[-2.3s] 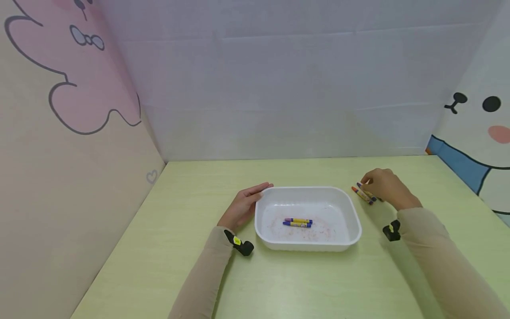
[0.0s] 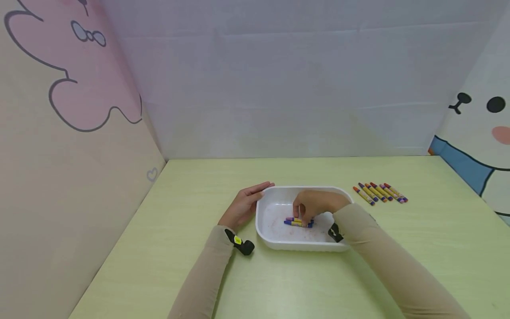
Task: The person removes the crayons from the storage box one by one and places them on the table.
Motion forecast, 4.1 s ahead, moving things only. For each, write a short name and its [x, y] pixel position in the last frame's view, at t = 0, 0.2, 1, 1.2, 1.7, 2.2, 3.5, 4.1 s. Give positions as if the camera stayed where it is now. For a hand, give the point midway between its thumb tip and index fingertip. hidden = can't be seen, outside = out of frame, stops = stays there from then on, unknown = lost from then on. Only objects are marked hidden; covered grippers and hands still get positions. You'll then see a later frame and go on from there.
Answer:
purple crayon: [300, 220] [300, 220] [300, 215] [302, 210] [314, 198] [336, 188] [364, 201] [365, 202]
right hand: [299, 222] [299, 222] [300, 216] [301, 212] [314, 201] [335, 189] [364, 202] [361, 195]

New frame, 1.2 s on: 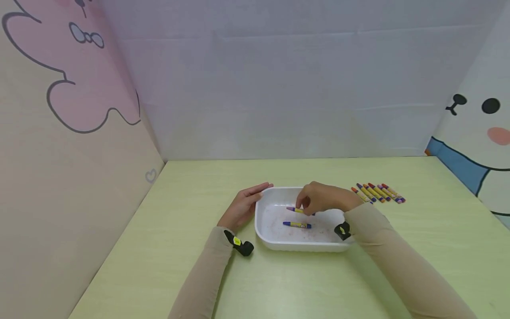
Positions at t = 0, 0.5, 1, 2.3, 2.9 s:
purple crayon: [300, 211] [313, 198] [334, 189] [362, 202] [363, 203]
right hand: [300, 212] [313, 202] [334, 190] [362, 203] [359, 196]

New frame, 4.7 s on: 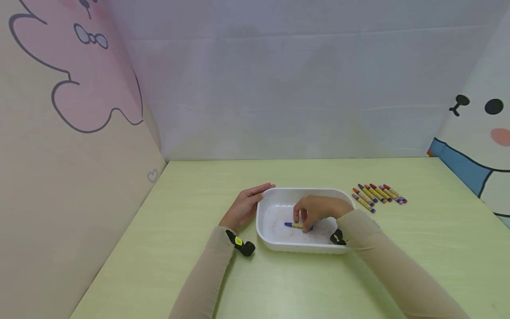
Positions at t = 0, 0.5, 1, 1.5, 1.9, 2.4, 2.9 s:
blue crayon: [299, 226] [301, 221] [319, 198] [348, 185] [371, 185] [398, 188] [404, 196]
right hand: [300, 227] [303, 221] [321, 200] [348, 187] [372, 188] [401, 191] [409, 198]

